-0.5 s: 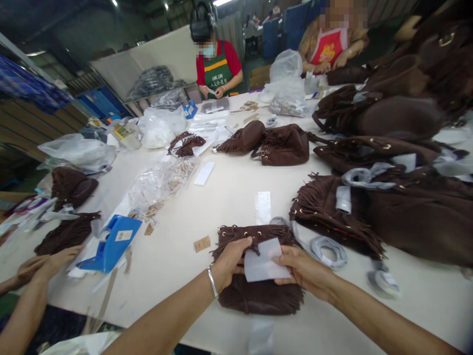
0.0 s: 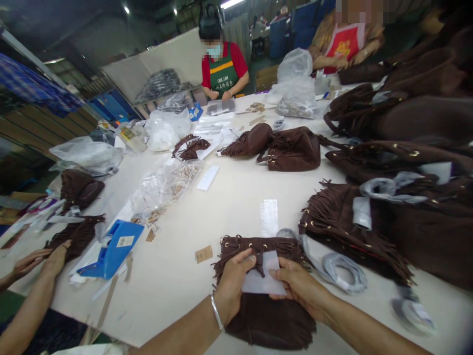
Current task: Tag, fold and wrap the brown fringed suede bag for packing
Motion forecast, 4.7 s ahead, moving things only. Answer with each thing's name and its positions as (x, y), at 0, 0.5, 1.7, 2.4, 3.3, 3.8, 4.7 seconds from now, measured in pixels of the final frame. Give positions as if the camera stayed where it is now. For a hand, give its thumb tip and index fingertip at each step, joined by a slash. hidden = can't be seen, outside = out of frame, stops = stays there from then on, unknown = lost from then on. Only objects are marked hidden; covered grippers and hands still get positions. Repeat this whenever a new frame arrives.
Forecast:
white tissue paper sheet: (263, 274) (261, 272) (277, 287) (264, 272) (261, 272) stops
left hand: (257, 258)/(254, 248) (256, 257)/(247, 248) (255, 255)/(259, 252) (255, 256)/(252, 248) (258, 258)/(256, 259) stops
right hand: (268, 271)/(266, 265) (266, 274)/(262, 267) (275, 278)/(281, 278) (267, 274)/(267, 273) (265, 273)/(263, 275) (268, 274)/(268, 281) (263, 262)/(271, 271)

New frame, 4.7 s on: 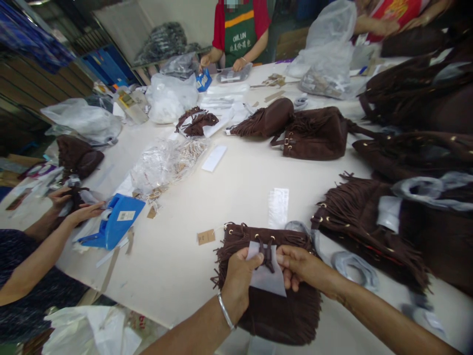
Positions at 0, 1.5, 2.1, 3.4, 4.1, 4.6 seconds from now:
white tissue paper sheet: (267, 269) (262, 269) (264, 272) (263, 268) (259, 266) (264, 257)
left hand: (267, 256)/(264, 255) (270, 264)/(270, 256) (267, 266)/(270, 256) (270, 262)/(268, 257) (260, 260)/(256, 255) (261, 261)/(261, 258)
right hand: (273, 257)/(279, 266) (263, 256)/(269, 252) (269, 252)/(274, 263) (258, 247)/(266, 255) (259, 248)/(267, 267) (259, 246)/(267, 269)

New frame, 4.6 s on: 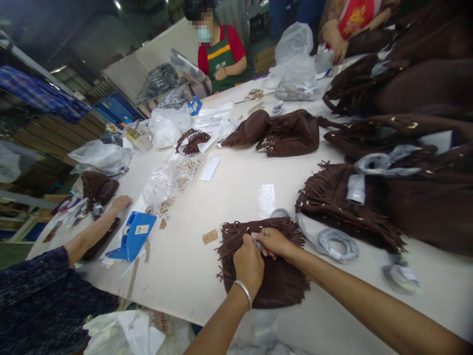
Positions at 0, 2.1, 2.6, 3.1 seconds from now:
white tissue paper sheet: (257, 243) hidden hidden (256, 255)

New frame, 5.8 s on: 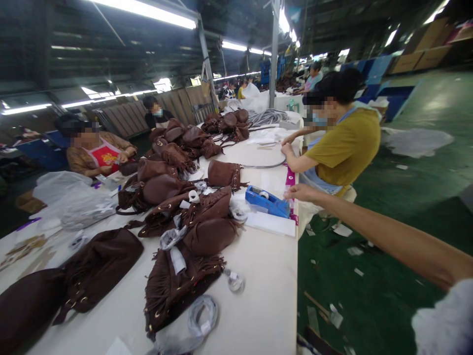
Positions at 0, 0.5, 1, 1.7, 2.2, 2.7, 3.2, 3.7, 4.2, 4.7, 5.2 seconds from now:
piece of clear tape: (284, 195) (252, 244) (190, 340) outside outside outside outside hidden hidden hidden hidden

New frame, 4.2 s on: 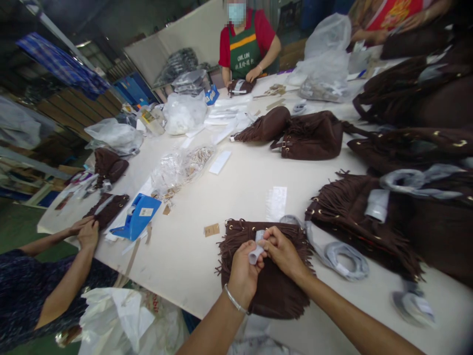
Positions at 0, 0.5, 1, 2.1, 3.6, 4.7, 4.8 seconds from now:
brown fringed suede bag: (266, 270) (266, 269) (260, 265) (260, 262) (269, 268) (274, 278) (272, 274)
white tissue paper sheet: (258, 248) (259, 249) (260, 232) stops
left hand: (259, 244)/(255, 243) (256, 245)/(262, 249) (227, 292)/(230, 285) (265, 341)/(275, 315) (221, 319)/(232, 313) (265, 284)/(272, 271) (250, 265)/(257, 251)
right hand: (260, 241)/(265, 241) (271, 250)/(273, 244) (304, 304)/(283, 278) (312, 304)/(287, 279) (322, 319)/(291, 288) (255, 231)/(245, 229) (256, 227)/(247, 226)

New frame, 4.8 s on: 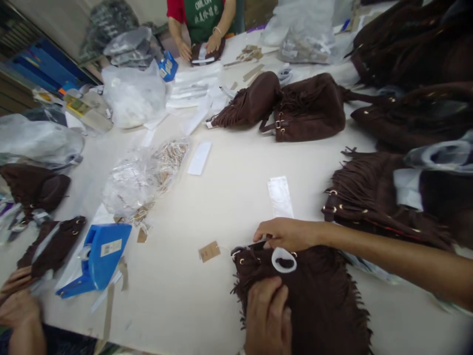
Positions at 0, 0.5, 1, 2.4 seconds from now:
brown fringed suede bag: (303, 304) (300, 297) (299, 292) (304, 281)
left hand: (276, 304)/(281, 285) (250, 250)/(255, 248) unknown
right hand: (269, 245)/(256, 244) (277, 245)/(270, 246) (366, 255)/(361, 241) (317, 272)/(314, 259)

